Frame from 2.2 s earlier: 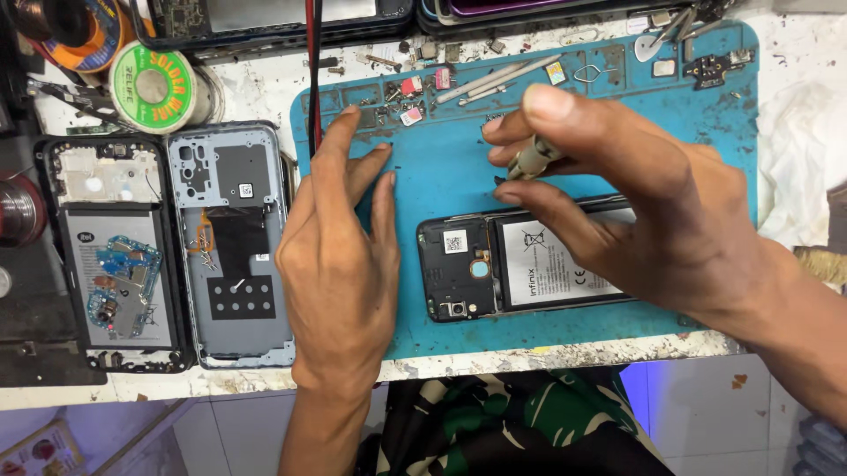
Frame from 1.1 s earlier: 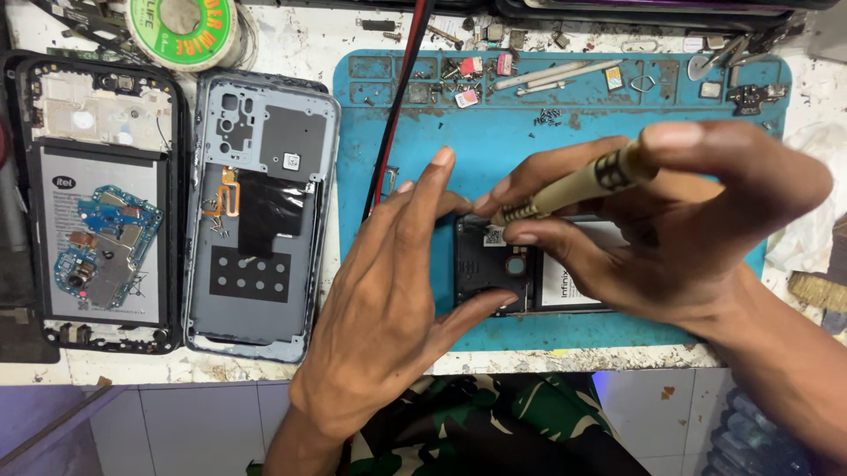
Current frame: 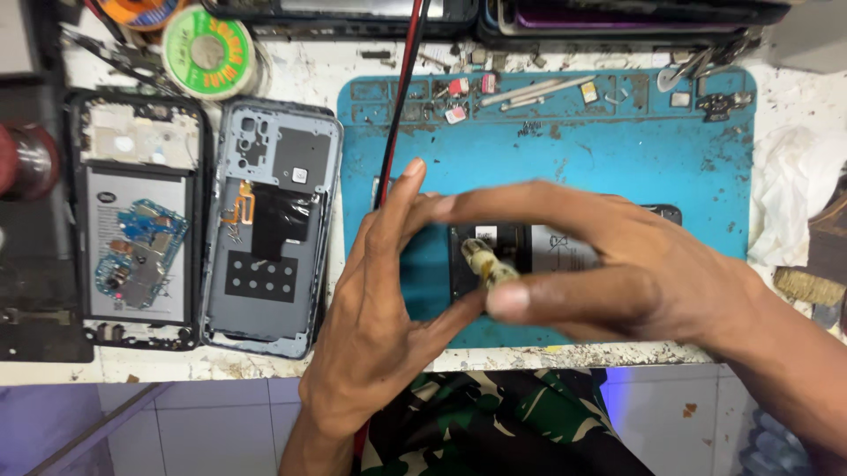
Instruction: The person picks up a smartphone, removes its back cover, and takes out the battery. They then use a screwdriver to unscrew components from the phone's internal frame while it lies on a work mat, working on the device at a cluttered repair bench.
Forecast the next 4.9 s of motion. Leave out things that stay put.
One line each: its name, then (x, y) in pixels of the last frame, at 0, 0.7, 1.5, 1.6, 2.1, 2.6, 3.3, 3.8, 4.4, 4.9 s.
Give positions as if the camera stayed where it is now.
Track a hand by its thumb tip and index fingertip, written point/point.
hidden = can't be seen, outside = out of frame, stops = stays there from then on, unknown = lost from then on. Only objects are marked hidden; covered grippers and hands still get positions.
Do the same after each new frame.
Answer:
cream-handled precision screwdriver: (490, 267) (467, 249) (482, 213) (508, 224) (471, 216) (482, 206) (485, 208) (511, 166) outside (724, 276)
opened black Infinix phone with white battery: (562, 258) (585, 241) (557, 254) (553, 255) (555, 255) (557, 254) (554, 255) (553, 256) (564, 250) (564, 250)
left hand: (493, 299)/(409, 164) (478, 245)/(415, 151) (467, 252)/(408, 149) (464, 252)/(411, 152) (461, 245)/(408, 153) (461, 247)/(409, 154) (458, 245)/(408, 158) (458, 247)/(399, 160) (412, 190)/(429, 81) (433, 159)/(433, 96)
right hand: (498, 309)/(460, 255) (474, 281)/(474, 270) (494, 240)/(469, 208) (489, 243)/(480, 221) (496, 221)/(495, 199) (501, 214)/(497, 181) (502, 238)/(514, 175) (504, 205)/(536, 107) outside (680, 275)/outside

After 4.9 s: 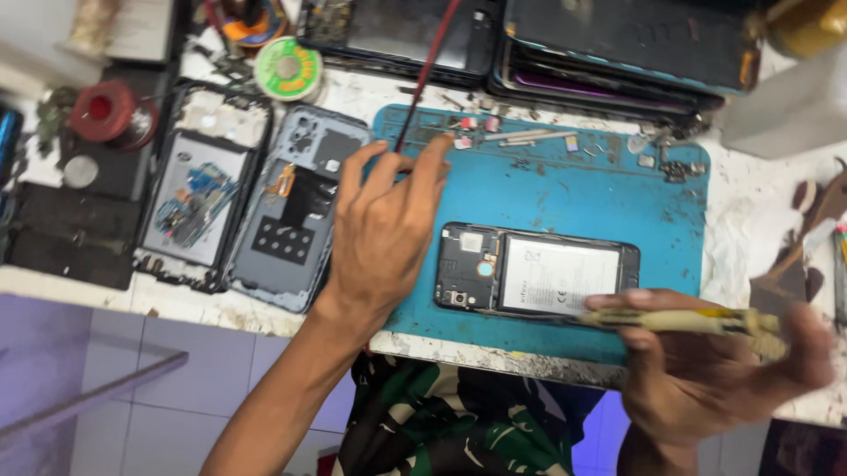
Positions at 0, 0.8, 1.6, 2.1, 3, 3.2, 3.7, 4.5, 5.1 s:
cream-handled precision screwdriver: (675, 320) (595, 323) (544, 365) (562, 351) (543, 363) (562, 363) (557, 368) (571, 371) (584, 362)
left hand: (439, 182)/(446, 131) (474, 344)/(479, 278) (498, 346)/(509, 269) (481, 322)/(506, 271) (488, 330)/(497, 262) (486, 330)/(497, 264) (486, 333)/(482, 301) stops
right hand: (639, 316)/(774, 325) (563, 335)/(662, 326) (597, 409)/(604, 384) (609, 416)/(636, 383) (610, 412)/(617, 394) (589, 431)/(625, 426) (606, 428)/(607, 410) (586, 409)/(633, 406) (636, 375)/(562, 346)

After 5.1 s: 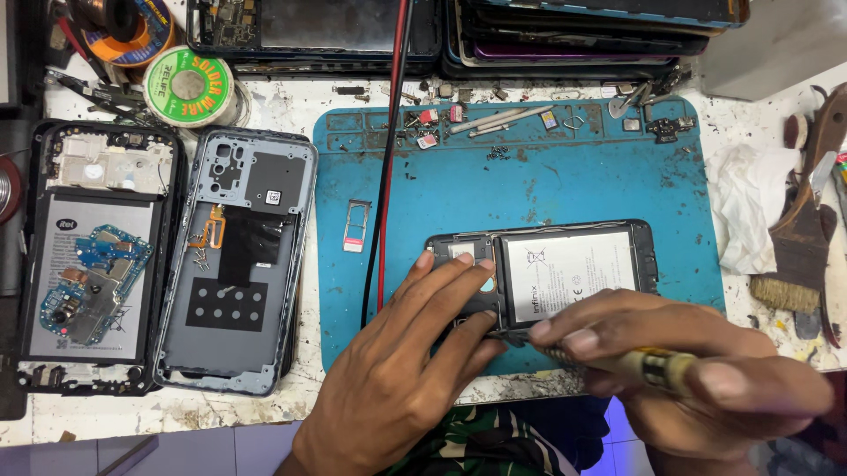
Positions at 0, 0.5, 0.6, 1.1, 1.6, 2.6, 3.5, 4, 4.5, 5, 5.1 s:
cream-handled precision screwdriver: (615, 361) (732, 339) (730, 340) (698, 351) (654, 364) (543, 387) (577, 356) (541, 367) (549, 355) (567, 373) (555, 371)
left hand: (498, 356)/(484, 315) (457, 309)/(459, 288) (429, 264)/(429, 246) (372, 218)/(394, 158) (476, 353)/(455, 242) (478, 349)/(462, 257) (549, 395)/(499, 246) (530, 382)/(518, 255) (481, 348)/(465, 237) (484, 351)/(468, 244) (486, 351)/(466, 244)
right hand: (681, 365)/(585, 347) (763, 338)/(722, 273) (737, 304)/(725, 254) (677, 367)/(712, 330) (651, 389)/(673, 341) (549, 401)/(619, 358) (585, 379)/(580, 367) (557, 378)/(573, 355) (579, 383)/(608, 363) (581, 409)/(618, 388) (591, 418)/(608, 374)

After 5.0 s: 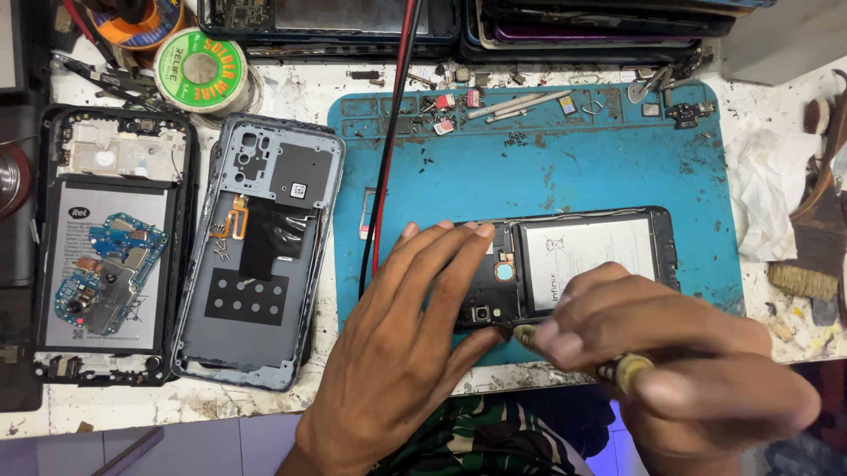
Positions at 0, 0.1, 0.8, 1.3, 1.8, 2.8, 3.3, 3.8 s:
cream-handled precision screwdriver: (589, 358) (575, 357) (595, 355) (581, 333) (643, 314) (702, 346) (654, 284) (589, 282)
left hand: (497, 340)/(483, 231) (499, 339)/(481, 231) (501, 338)/(489, 229) (502, 337)/(489, 230) (500, 337)/(489, 298) (395, 197)/(406, 126) (402, 262)/(427, 175) (411, 279)/(444, 196)
right hand: (604, 395)/(642, 373) (613, 404)/(631, 359) (606, 399)/(648, 371) (564, 355)/(638, 328) (602, 323)/(791, 314) (674, 351)/(664, 317) (591, 290)/(762, 274) (528, 287)/(608, 239)

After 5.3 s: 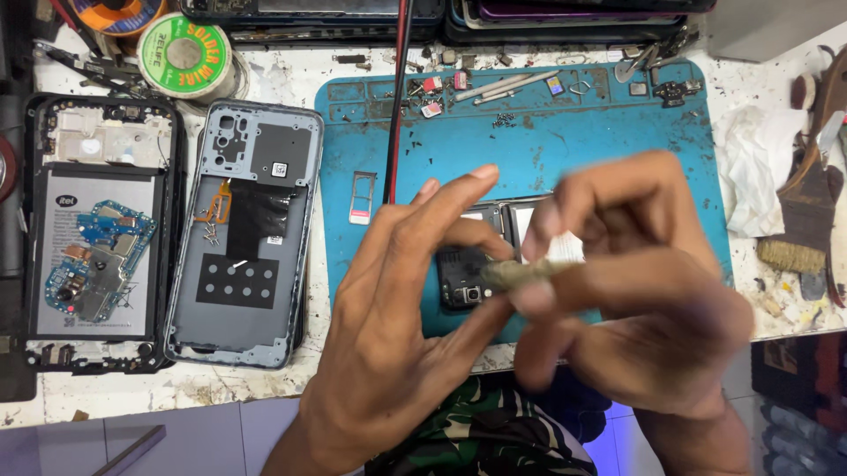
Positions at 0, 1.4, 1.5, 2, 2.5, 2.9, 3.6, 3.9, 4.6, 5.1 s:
cream-handled precision screwdriver: (519, 274) (520, 243) (526, 239) (598, 240) (699, 283) (687, 285) (524, 185) (517, 226) (495, 244) (476, 259)
left hand: (526, 301)/(482, 164) (477, 327)/(456, 180) (480, 330)/(460, 183) (462, 275)/(472, 186) (392, 176)/(399, 113) (409, 189)/(417, 136) (369, 432)/(402, 169) (369, 407)/(401, 178) (477, 293)/(437, 171) (494, 286)/(432, 163)
right hand: (544, 274)/(554, 267) (514, 277)/(575, 195) (512, 269)/(581, 181) (570, 252)/(654, 196) (686, 280)/(644, 244) (665, 308)/(632, 264) (523, 237)/(588, 130) (524, 251)/(521, 172) (494, 267)/(499, 249) (518, 228)/(503, 222)

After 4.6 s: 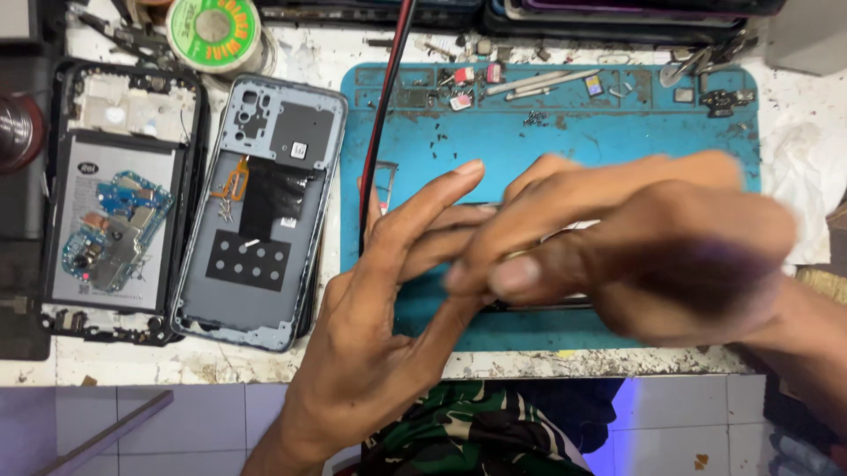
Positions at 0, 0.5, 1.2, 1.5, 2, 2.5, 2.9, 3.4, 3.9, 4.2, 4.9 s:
cream-handled precision screwdriver: (509, 248) (488, 263) (519, 244) (508, 253) (517, 253) (500, 254) (504, 260) (506, 254) (524, 217) (667, 92) (561, 95)
opened black Infinix phone with white battery: (562, 258) (571, 256) (569, 257) (574, 257) (572, 259) (572, 259) (572, 257) (573, 259) (575, 260) (586, 258) (586, 258)
left hand: (487, 296)/(456, 168) (505, 291)/(451, 159) (485, 299)/(457, 175) (469, 283)/(450, 166) (468, 291)/(458, 180) (471, 291)/(458, 180) (468, 292)/(451, 184) (463, 293)/(443, 182) (460, 285)/(449, 187) (435, 220)/(436, 129) (414, 159)/(452, 67)
right hand: (507, 272)/(513, 256) (535, 233)/(520, 228) (544, 246)/(535, 229) (531, 254)/(548, 215) (566, 242)/(542, 228) (549, 273)/(541, 223) (526, 312)/(550, 232) (529, 271)/(551, 206) (513, 248)/(567, 143) (588, 106)/outside (551, 122)/outside

